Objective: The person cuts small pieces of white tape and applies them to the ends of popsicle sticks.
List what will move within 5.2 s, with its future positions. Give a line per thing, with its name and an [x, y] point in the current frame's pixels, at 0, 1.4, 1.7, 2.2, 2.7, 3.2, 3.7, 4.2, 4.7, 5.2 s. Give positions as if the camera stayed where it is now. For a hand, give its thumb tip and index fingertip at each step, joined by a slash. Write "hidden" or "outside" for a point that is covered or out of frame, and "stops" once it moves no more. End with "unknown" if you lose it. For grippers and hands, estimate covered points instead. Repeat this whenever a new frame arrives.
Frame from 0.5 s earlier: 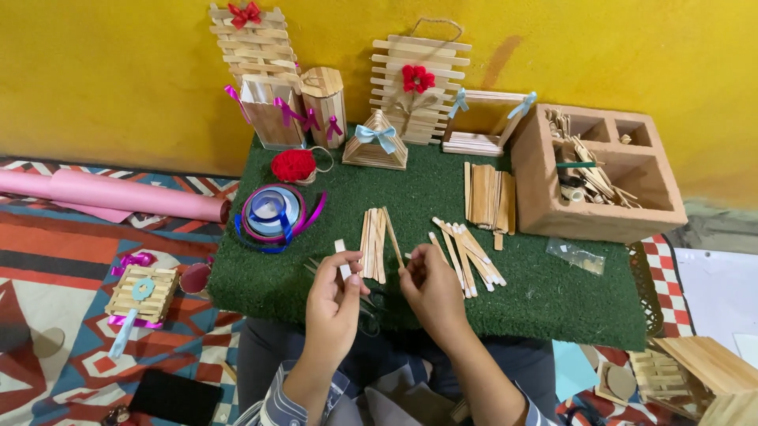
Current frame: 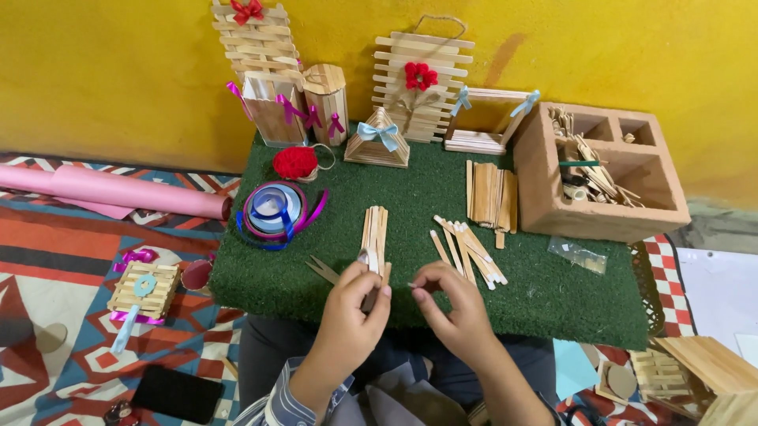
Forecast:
white tape roll: [368, 264] [391, 278] [391, 278] [390, 277] [400, 278] [365, 272] [320, 252] [335, 258] [382, 288] [390, 295]
black-handled scissors: [343, 288] [343, 288] [343, 288] [343, 288] [343, 288] [343, 288] [350, 294] [414, 336] [427, 299] [426, 307]
wooden popsicle stick: [386, 277] [403, 297] [403, 297] [402, 299] [409, 301] [426, 267] stops
left hand: [387, 292]/[386, 298] [401, 316]/[400, 320] [401, 316]/[402, 318] [401, 316]/[402, 315] [415, 313]/[417, 313] [371, 291]/[365, 249] [327, 278]/[327, 264] [341, 278]/[335, 254] [380, 306]/[386, 280] [393, 318]/[402, 296]
right hand: [414, 293]/[413, 287] [417, 302]/[417, 297] [416, 299]/[417, 292] [414, 297]/[415, 291] [414, 301]/[410, 283] [429, 295]/[437, 280] [362, 327]/[361, 293] [463, 343]/[431, 325] [436, 341]/[440, 296] [443, 347]/[437, 306]

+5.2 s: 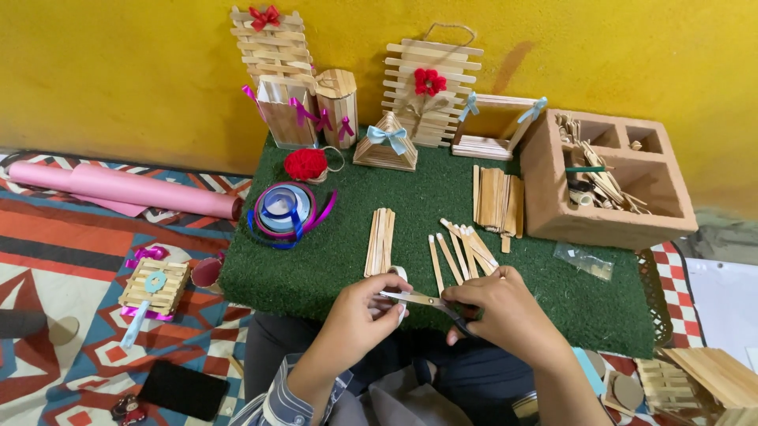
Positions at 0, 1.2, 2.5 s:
white tape roll: [398, 292] [300, 246] [369, 279]
black-handled scissors: [434, 303] [368, 280] [359, 281]
left hand: [401, 315]/[409, 294] [294, 272]/[261, 241] [365, 285]/[362, 249]
right hand: [449, 346]/[444, 305] [373, 310]/[391, 292] [444, 294]/[455, 275]

